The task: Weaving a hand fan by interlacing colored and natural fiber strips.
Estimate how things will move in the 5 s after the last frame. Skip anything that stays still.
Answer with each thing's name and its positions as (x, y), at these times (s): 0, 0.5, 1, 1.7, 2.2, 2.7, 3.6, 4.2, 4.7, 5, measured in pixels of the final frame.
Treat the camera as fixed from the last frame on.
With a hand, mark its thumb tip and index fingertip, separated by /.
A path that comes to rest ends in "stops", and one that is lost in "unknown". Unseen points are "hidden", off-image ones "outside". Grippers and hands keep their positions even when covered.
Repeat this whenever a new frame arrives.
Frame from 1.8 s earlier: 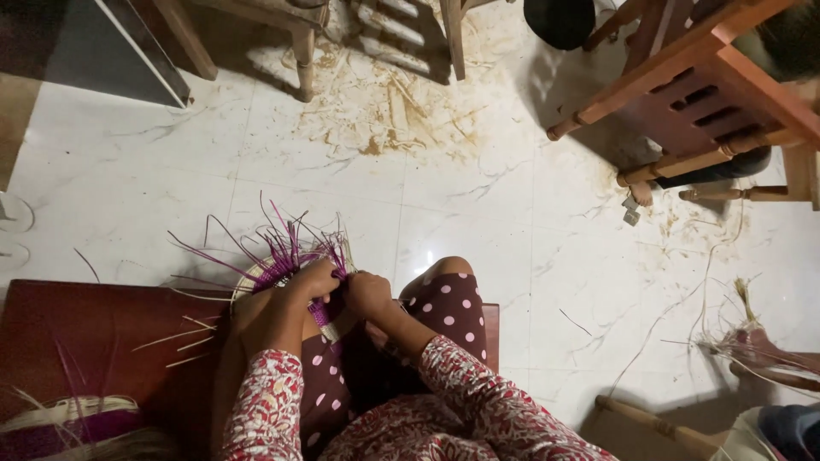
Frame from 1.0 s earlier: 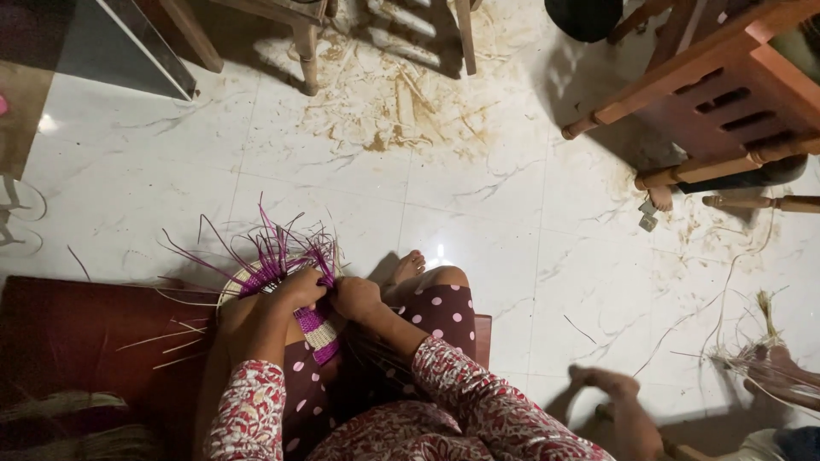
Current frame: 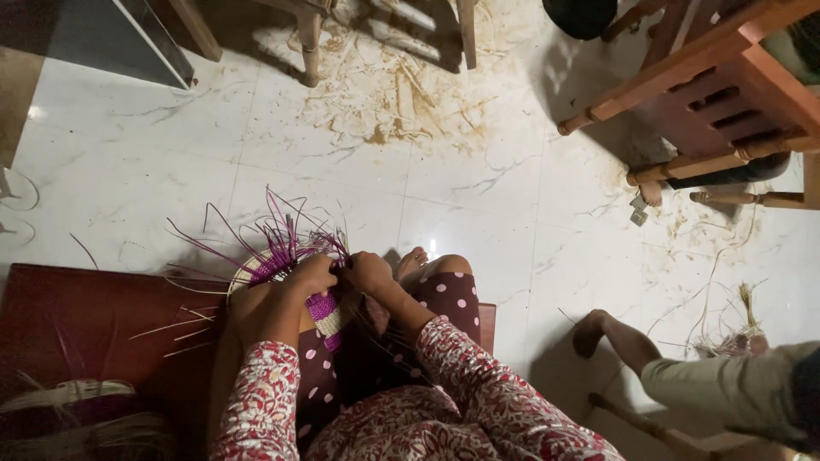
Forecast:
right hand: (343, 272)/(350, 272) (339, 271)/(345, 267) (330, 289)/(341, 289) (344, 275)/(350, 283) (346, 273)/(352, 269) (347, 290)/(355, 289) (343, 295)/(352, 288) (343, 280)/(352, 276) (345, 293)/(354, 289) (355, 287)/(364, 293)

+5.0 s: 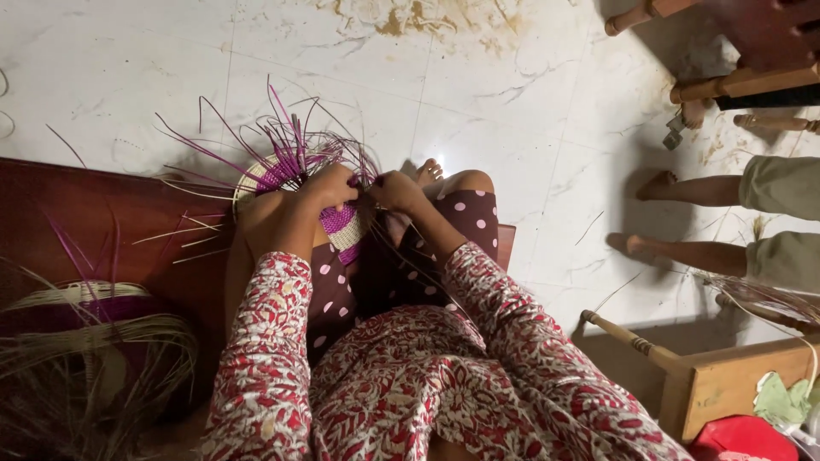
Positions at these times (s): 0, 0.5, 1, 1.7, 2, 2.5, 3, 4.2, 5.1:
right hand: (370, 195)/(379, 202) (365, 199)/(372, 193) (365, 188)/(372, 192) (356, 198)/(362, 198) (367, 193)/(375, 198) (370, 194)/(377, 199) (363, 183)/(369, 178) (355, 198)/(367, 198) (363, 181)/(372, 181)

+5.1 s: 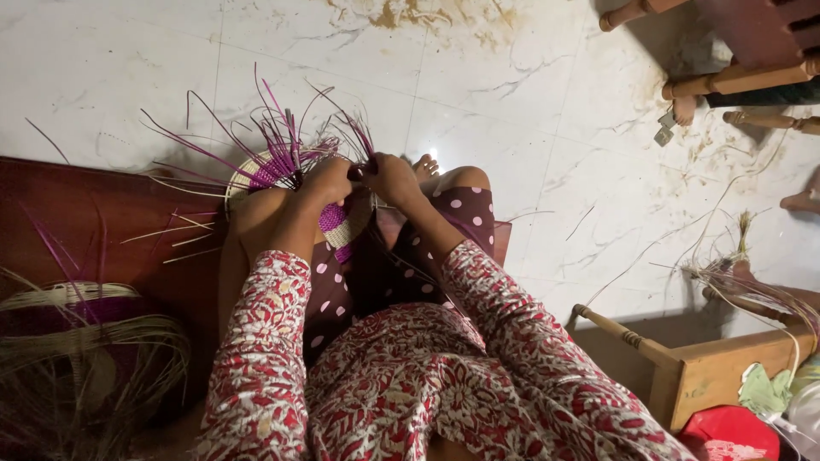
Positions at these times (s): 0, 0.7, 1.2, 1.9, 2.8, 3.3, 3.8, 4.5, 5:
purple and cream woven fan: (293, 192) (294, 193) (294, 193) (295, 192) (293, 194) (297, 191) (311, 197) stops
bunch of purple fiber strips: (368, 163) (359, 179) (370, 164) (366, 168) (369, 167) (378, 166) (387, 206) (389, 242) (413, 260)
left hand: (351, 188)/(348, 191) (353, 186)/(351, 178) (348, 197)/(343, 187) (359, 183)/(356, 191) (356, 184)/(356, 188) (357, 178)/(364, 171) (332, 86)/(345, 83) (328, 67)/(280, 23) (415, 248)/(418, 237)
right hand: (359, 177)/(369, 177) (361, 199)/(370, 201) (359, 180)/(366, 182) (358, 183)/(369, 181) (365, 179)/(373, 173) (354, 184)/(363, 179) (377, 229)/(379, 229) (421, 248)/(403, 245) (443, 268)/(409, 280)

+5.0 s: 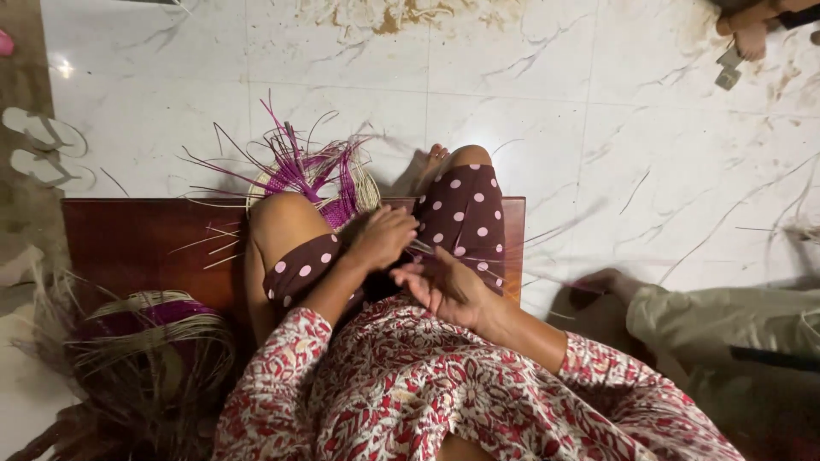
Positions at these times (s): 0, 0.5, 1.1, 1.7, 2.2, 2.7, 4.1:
left hand: (415, 234)/(419, 224) (354, 192)/(366, 185) (371, 161)/(377, 162) (365, 166)/(371, 170) (365, 177)/(354, 179) (392, 143)/(397, 141) (385, 160)/(379, 162)
right hand: (434, 247)/(404, 263) (368, 191)/(389, 191) (376, 179)/(374, 177) (371, 173)/(372, 180) (368, 177)/(367, 180) (368, 173)/(371, 176) (367, 180)/(370, 176)

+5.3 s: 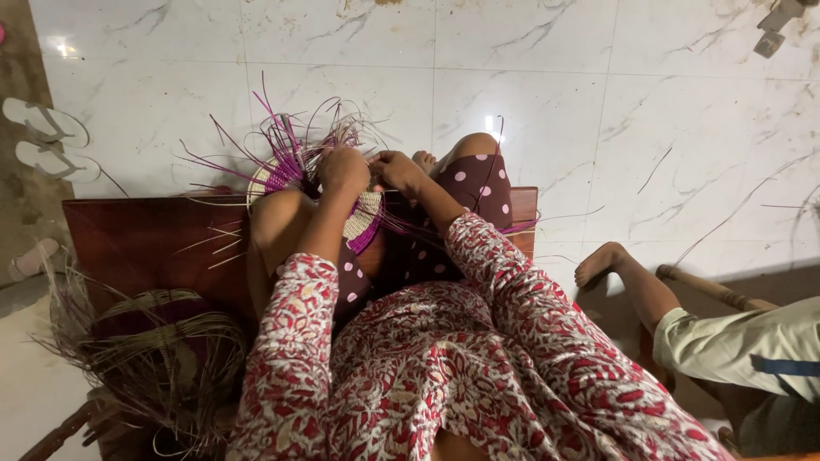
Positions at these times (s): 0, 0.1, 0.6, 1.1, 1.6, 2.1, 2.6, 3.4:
natural cream fiber strip: hidden hidden (348, 180) (328, 182) (320, 187) (316, 191) (321, 197) (335, 185)
left hand: (364, 168)/(356, 168) (365, 166)/(362, 170) (333, 200)/(332, 202) (296, 228)/(297, 205) (266, 217)/(276, 215) (266, 227)/(263, 224) (262, 218)/(259, 220) (297, 200)/(301, 201)

